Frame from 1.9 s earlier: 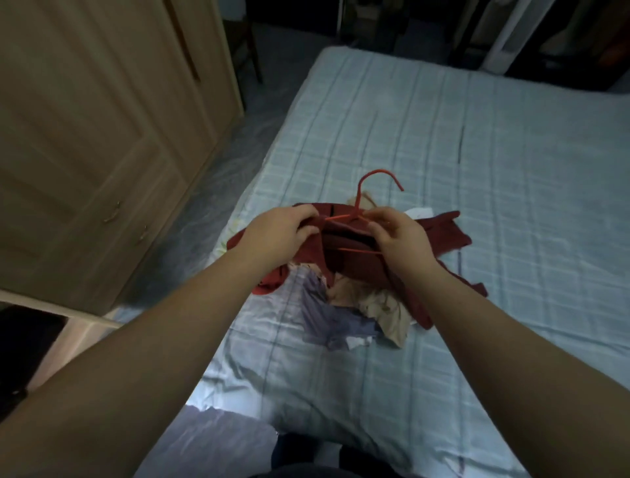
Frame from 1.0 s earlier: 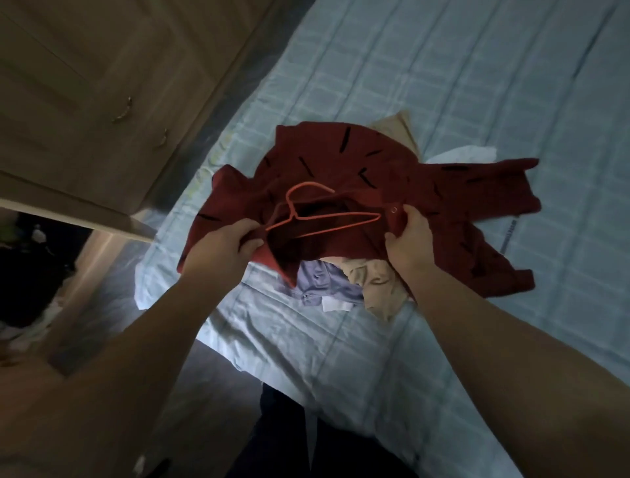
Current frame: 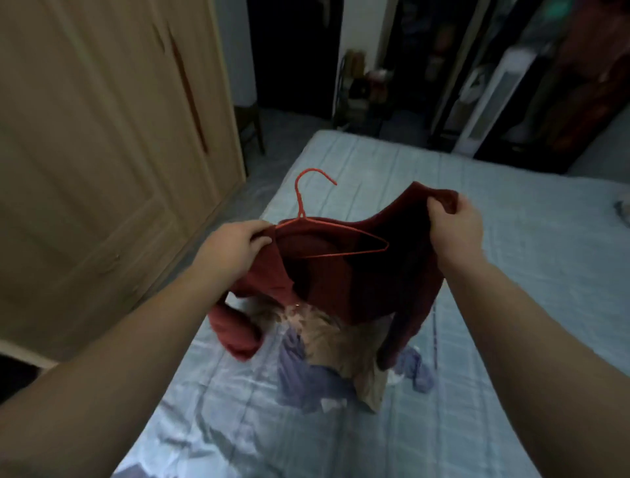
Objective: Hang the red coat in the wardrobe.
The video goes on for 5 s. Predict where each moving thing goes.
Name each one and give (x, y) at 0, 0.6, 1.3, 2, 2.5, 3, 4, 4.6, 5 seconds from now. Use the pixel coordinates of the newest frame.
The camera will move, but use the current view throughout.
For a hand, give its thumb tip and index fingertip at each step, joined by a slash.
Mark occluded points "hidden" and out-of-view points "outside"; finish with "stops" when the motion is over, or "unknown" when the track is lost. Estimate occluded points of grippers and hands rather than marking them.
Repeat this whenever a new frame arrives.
red coat with black dashes: (340, 271) (333, 250) (444, 135) (513, 60) outside (533, 149) (210, 171) hidden hidden
orange wire hanger: (303, 221) (382, 12) outside hidden hidden outside outside hidden hidden
left hand: (268, 239)/(272, 228) (326, 56)/(331, 51) outside unknown
right hand: (431, 197)/(429, 197) (582, 106)/(597, 89) outside unknown

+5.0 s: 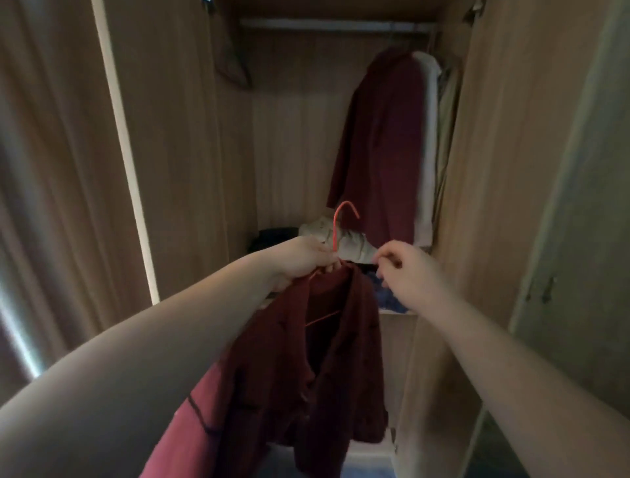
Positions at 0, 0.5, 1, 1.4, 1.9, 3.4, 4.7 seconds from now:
red coat with black dashes: (300, 375) (329, 327) (356, 259) (351, 218) (340, 161) (373, 118) hidden
orange wire hanger: (335, 251) (320, 217) (337, 186) (342, 151) (342, 104) (363, 54) hidden
left hand: (336, 257)/(336, 271) (329, 232)/(330, 231) (331, 196)/(338, 192) (319, 173)/(314, 174) (317, 117)/(312, 121) (362, 88)/(362, 69) (520, 449)/(550, 419)
right hand: (380, 262)/(372, 266) (331, 249)/(348, 264) (370, 195)/(375, 197) (372, 161)/(378, 161) (357, 120)/(365, 120) (378, 71)/(387, 55) outside

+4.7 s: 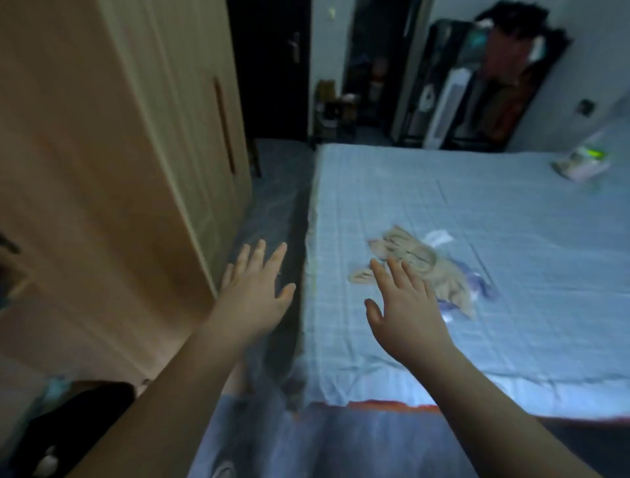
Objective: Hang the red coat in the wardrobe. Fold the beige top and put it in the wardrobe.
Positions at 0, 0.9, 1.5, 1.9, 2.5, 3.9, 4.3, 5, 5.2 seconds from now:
beige long-sleeved top: (418, 258) (418, 258) (418, 258) (418, 253) (436, 252) outside outside (622, 248) outside
left hand: (293, 280)/(281, 238) (396, 259)/(393, 241) (426, 270)/(423, 264) (440, 267)/(419, 271) (446, 270)/(449, 270) outside/(625, 178) (628, 193)/(607, 210) outside outside
right hand: (367, 300)/(376, 259) (451, 274)/(460, 257) (470, 280)/(465, 272) (445, 268)/(435, 261) (474, 272)/(471, 275) outside outside outside outside

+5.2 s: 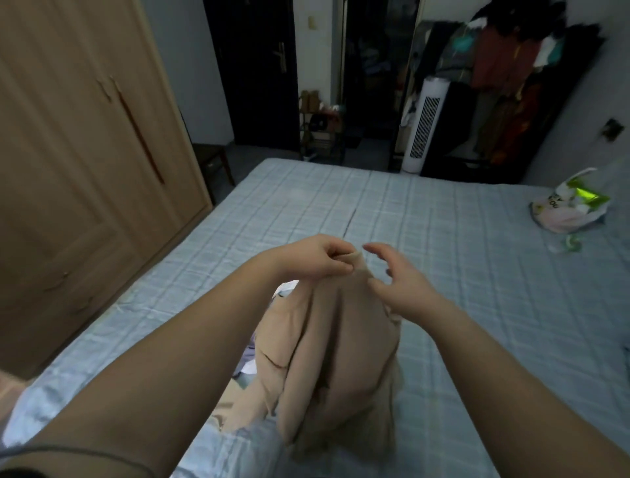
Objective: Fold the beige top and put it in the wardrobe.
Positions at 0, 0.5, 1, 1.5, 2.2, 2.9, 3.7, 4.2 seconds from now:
beige long-sleeved top: (330, 355) (352, 372) (420, 369) (367, 438) outside (458, 415) (444, 414) (441, 428)
left hand: (347, 268)/(351, 268) (329, 326)/(336, 310) (322, 339)/(316, 345) (260, 338)/(257, 341) (315, 343)/(320, 349) (395, 319)/(394, 326) (428, 362)/(425, 343) (429, 363)/(423, 345)
right hand: (367, 280)/(363, 250) (370, 284)/(378, 293) (476, 258)/(475, 268) (586, 376)/(599, 392) outside (523, 353)/(527, 359) (465, 375)/(468, 360) (466, 379)/(472, 363)

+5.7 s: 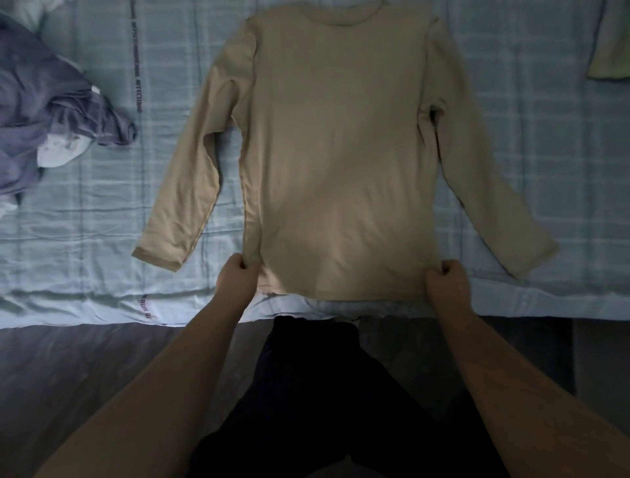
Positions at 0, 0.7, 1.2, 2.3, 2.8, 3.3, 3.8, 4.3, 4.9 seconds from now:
beige long-sleeved top: (340, 163) (339, 164) (325, 154) (195, 95) (170, 88) (192, 104) (258, 110) (326, 147) (348, 152)
left hand: (254, 261)/(252, 272) (238, 275)/(234, 281) (188, 239)/(182, 229) outside/(2, 133) outside (0, 146)/(1, 156) (120, 91)/(146, 94) (258, 104)/(253, 79) (353, 85)/(347, 56)
right hand: (430, 272)/(433, 273) (440, 281)/(443, 283) (318, 224)/(313, 199) (80, 143)/(84, 118) (77, 142)/(77, 118) (106, 162)/(103, 131) (149, 83)/(136, 100) (331, 54)/(326, 65) (463, 40)/(457, 55)

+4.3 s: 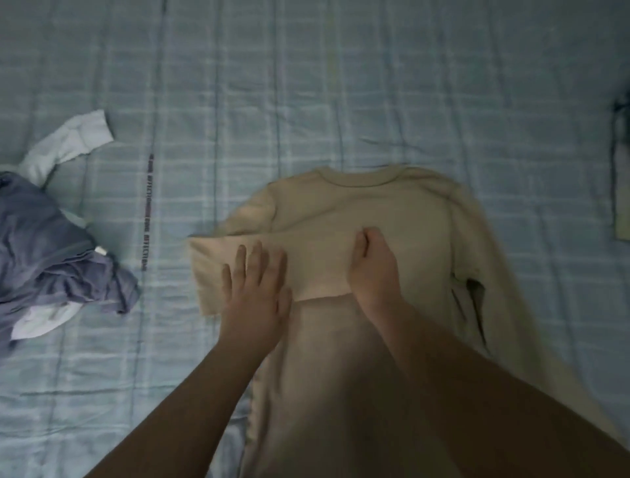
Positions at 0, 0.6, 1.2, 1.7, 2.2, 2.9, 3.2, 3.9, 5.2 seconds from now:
beige long-sleeved top: (359, 330) (375, 311) (398, 320) (402, 323) (414, 298) (433, 285) (433, 290) (459, 308) (368, 293)
left hand: (283, 284)/(276, 250) (381, 248)/(373, 217) (425, 261)/(423, 227) (524, 334)/(531, 308) (571, 301)/(563, 298) (559, 302)/(565, 267) (563, 312)/(569, 279) (601, 290)/(608, 287) (272, 205)/(274, 216)
right hand: (363, 234)/(358, 242) (492, 210)/(486, 220) (536, 284)/(530, 275) (583, 404)/(576, 380) outside outside outside outside (378, 240)/(384, 213)

